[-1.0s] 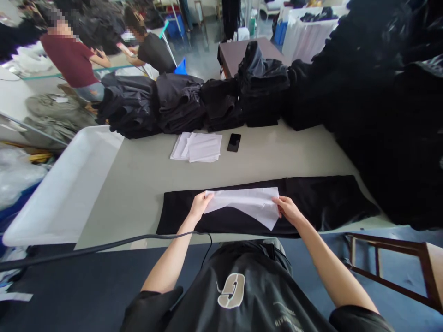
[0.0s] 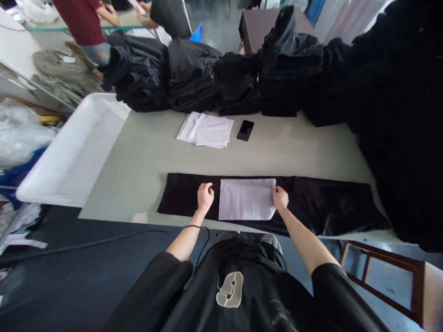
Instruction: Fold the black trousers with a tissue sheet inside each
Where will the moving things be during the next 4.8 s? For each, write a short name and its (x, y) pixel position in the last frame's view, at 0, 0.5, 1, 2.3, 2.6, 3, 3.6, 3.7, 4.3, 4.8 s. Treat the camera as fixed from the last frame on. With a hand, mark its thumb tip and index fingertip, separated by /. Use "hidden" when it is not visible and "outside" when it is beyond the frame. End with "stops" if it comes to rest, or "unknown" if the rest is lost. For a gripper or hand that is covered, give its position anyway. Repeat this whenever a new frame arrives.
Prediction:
black trousers: (273, 201) (273, 201) (273, 201) (273, 201) (273, 201) (283, 202) (297, 203) stops
left hand: (211, 189)/(213, 185) (209, 191)/(211, 192) (236, 197)/(242, 192) (246, 198)/(250, 189) (190, 187)/(185, 181) unknown
right hand: (274, 187)/(272, 190) (272, 188)/(271, 191) (272, 187)/(272, 190) (256, 196)/(255, 188) (260, 197)/(261, 188) (251, 200)/(255, 189) (277, 199)/(271, 200) (275, 201)/(273, 203) (276, 210)/(279, 209) (281, 214)/(277, 213)

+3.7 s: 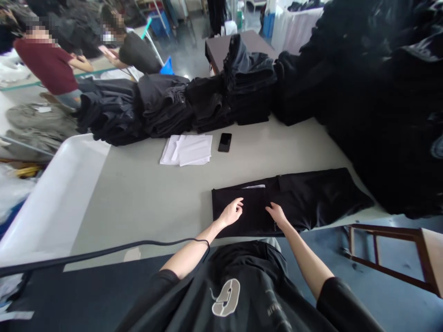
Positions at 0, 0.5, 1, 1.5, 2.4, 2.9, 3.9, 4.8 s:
black trousers: (285, 203) (284, 200) (284, 200) (284, 200) (298, 196) (254, 205) (245, 203) (261, 200)
left hand: (241, 209)/(245, 199) (246, 199)/(249, 191) (262, 186)/(261, 186) (263, 209)/(266, 200) (265, 211)/(265, 199) (215, 203)/(223, 206) (215, 203)/(210, 196) (262, 164)/(259, 165)
right hand: (265, 205)/(264, 206) (269, 213)/(272, 211) (274, 216)/(271, 216) (274, 217)/(272, 206) (358, 182)/(356, 182) (266, 212)/(257, 202) (291, 216)/(288, 208) (303, 224)/(302, 227)

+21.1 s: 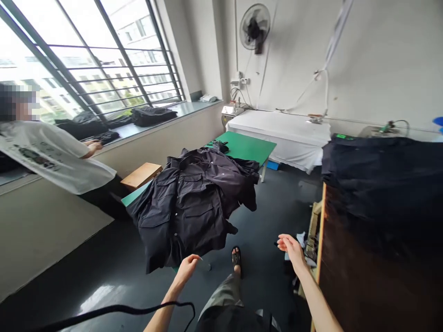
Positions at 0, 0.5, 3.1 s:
black jacket with pockets: (194, 198) (194, 198) (214, 191)
right hand: (282, 236)/(278, 238) (265, 174)/(266, 178) (250, 159)/(257, 159)

